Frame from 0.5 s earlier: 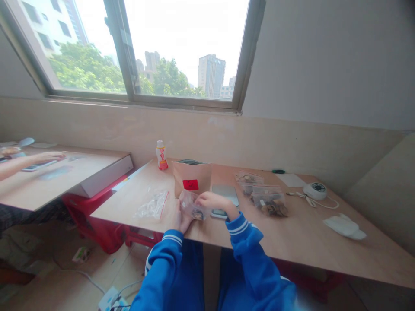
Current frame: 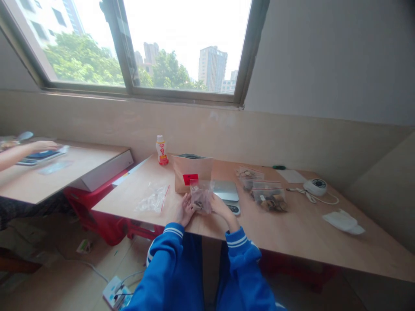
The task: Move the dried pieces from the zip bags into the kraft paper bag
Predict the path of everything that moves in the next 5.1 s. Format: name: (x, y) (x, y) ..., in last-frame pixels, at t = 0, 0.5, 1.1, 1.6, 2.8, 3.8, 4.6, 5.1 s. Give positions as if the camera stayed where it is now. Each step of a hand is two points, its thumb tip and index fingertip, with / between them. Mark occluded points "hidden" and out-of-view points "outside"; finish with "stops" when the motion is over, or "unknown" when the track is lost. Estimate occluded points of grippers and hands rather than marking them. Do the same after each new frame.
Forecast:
clear zip bag: (201, 200) (206, 199) (210, 199) (209, 196) (198, 193) (192, 200) (199, 196) (199, 197)
left hand: (189, 195)/(192, 192) (194, 195)/(204, 196) (202, 206)/(204, 199) (199, 201)/(202, 196) (195, 200)/(194, 193) (194, 203)/(197, 197) stops

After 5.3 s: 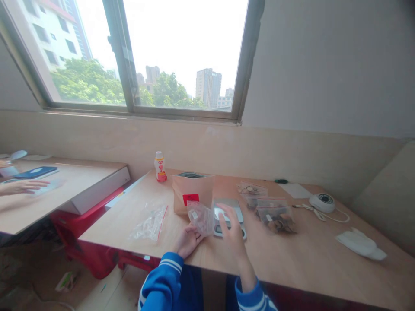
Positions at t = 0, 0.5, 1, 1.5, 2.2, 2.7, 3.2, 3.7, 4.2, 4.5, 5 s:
clear zip bag: (201, 219) (218, 224) (217, 227) (197, 227) (153, 223) stops
clear zip bag: (277, 217) (277, 217) (277, 217) (277, 217) (277, 217) (277, 217) (287, 221) (288, 227) (233, 251) (211, 249) (209, 252)
left hand: (197, 227)/(201, 215) (206, 231)/(207, 228) (200, 216)/(216, 220) (185, 209)/(190, 214) (146, 196)/(142, 197) (160, 221)/(158, 213) (174, 225)/(180, 223) (214, 263)/(223, 265) (230, 254)/(228, 242) (213, 246)/(209, 245) (199, 234)/(197, 237)
right hand: (219, 213)/(216, 204) (231, 222)/(227, 223) (232, 228)/(229, 228) (212, 230)/(209, 232) (275, 231)/(271, 232) (264, 224)/(268, 218) (292, 235)/(289, 231) (286, 238)/(285, 238) (247, 227)/(244, 228) (214, 235)/(218, 231) (204, 242)/(204, 242)

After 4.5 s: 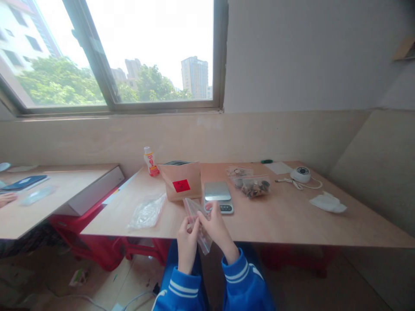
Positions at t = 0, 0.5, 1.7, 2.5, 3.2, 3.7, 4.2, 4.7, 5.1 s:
clear zip bag: (200, 223) (198, 225) (217, 189) (198, 196) (194, 191) stops
pinch of dark dried pieces: hidden hidden hidden (202, 194) (192, 157) hidden hidden hidden hidden
curled dark dried pieces: hidden hidden hidden hidden hidden hidden hidden (198, 189) (192, 167)
left hand: (200, 220)/(199, 220) (188, 213)/(189, 216) (206, 202)/(209, 205) (204, 201)/(201, 196) (199, 197)/(198, 196) (200, 198)/(199, 195) (201, 201)/(200, 197) (200, 200)/(200, 196) (200, 200)/(201, 192)
right hand: (201, 212)/(205, 208) (192, 218)/(193, 218) (226, 178)/(225, 182) (203, 200)/(200, 196) (186, 160)/(186, 157) (186, 166)/(180, 166) unknown

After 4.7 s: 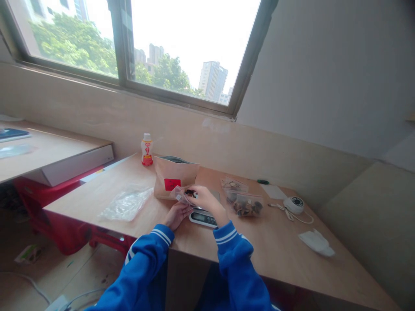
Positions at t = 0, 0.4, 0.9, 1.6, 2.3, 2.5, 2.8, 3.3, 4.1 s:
curled dark dried pieces: (190, 193) (191, 168) (177, 162) hidden hidden hidden hidden hidden hidden
clump of dark dried pieces: hidden hidden hidden hidden (190, 195) (191, 190) (193, 188) (186, 151) hidden
right hand: (187, 196)/(182, 193) (190, 172)/(186, 168) (178, 165)/(171, 162) (194, 179)/(188, 178) (186, 202)/(183, 196) (187, 196)/(185, 194) (188, 192)/(188, 190) (182, 155)/(183, 152) (189, 180)/(182, 183)

